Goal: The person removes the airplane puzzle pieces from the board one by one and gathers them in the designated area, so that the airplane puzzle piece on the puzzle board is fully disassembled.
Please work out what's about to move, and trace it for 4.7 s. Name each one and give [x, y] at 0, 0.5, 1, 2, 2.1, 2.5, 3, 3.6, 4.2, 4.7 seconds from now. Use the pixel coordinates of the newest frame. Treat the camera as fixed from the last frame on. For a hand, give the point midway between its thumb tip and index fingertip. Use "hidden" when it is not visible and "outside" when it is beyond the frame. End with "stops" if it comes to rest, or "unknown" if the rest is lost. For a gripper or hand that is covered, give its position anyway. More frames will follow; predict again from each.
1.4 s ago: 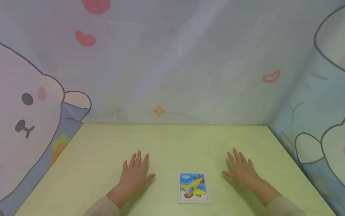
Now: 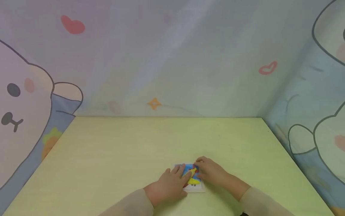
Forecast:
red, yellow and blue airplane-tail puzzle piece: [196, 170] [195, 168] [195, 167] [195, 166] [195, 166] [195, 166] [194, 165] [198, 164] [202, 164] [208, 164]
right hand: [193, 166] [193, 165] [193, 164] [194, 165] [193, 165] [193, 164] [192, 159] [197, 157] [201, 157] [205, 157]

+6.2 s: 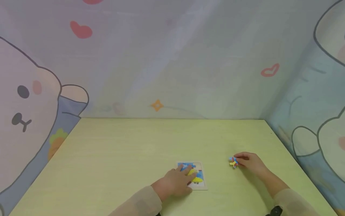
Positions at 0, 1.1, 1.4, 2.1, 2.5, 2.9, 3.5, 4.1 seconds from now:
red, yellow and blue airplane-tail puzzle piece: [233, 162] [243, 162] stops
right hand: [230, 156] [239, 157] [240, 157] [238, 158] [237, 158] [223, 153] [194, 158] [193, 161]

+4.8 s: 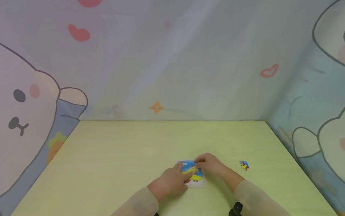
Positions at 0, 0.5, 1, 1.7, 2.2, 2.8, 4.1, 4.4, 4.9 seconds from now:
blue sky puzzle piece with yellow tab: [189, 164] [189, 163] [193, 162] [207, 163] [217, 162] [228, 161] [232, 164] stops
right hand: [192, 160] [191, 157] [194, 156] [207, 157] [216, 157] [226, 156] [230, 157] [230, 157] [222, 154]

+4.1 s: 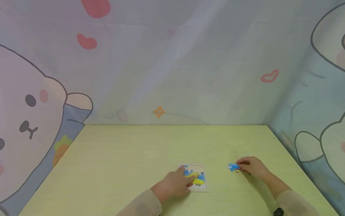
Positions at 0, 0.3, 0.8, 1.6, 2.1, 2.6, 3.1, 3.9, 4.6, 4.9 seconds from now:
left hand: [191, 179] [191, 179] [191, 179] [185, 180] stops
right hand: [232, 161] [232, 160] [225, 158] [194, 160] [185, 162] [185, 162] [185, 162] [183, 160] [182, 160] [180, 162]

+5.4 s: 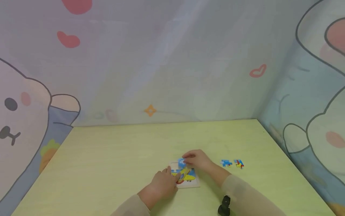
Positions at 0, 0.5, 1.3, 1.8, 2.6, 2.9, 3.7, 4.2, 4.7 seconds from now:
blue corner puzzle piece with white cloud: [183, 163] [190, 162] [202, 160] [206, 160] [212, 162] stops
left hand: [178, 176] [177, 176] [177, 177] [177, 176] [177, 177] [177, 177] [177, 176] [184, 180] [185, 180]
right hand: [181, 156] [189, 155] [201, 154] [205, 153] [209, 156] [210, 156] [205, 156] [191, 165] [191, 167]

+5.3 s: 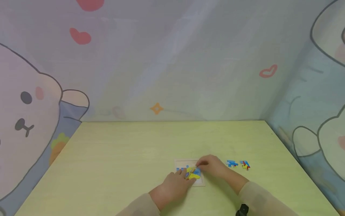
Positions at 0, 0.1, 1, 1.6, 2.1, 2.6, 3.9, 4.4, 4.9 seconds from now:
blue and yellow airplane-wing puzzle piece: [196, 172] [196, 171] [208, 170] [222, 172] [233, 172] [242, 173] [251, 176] stops
right hand: [195, 163] [195, 162] [207, 162] [219, 164] [229, 165] [238, 166] [244, 166] [218, 159] [191, 162]

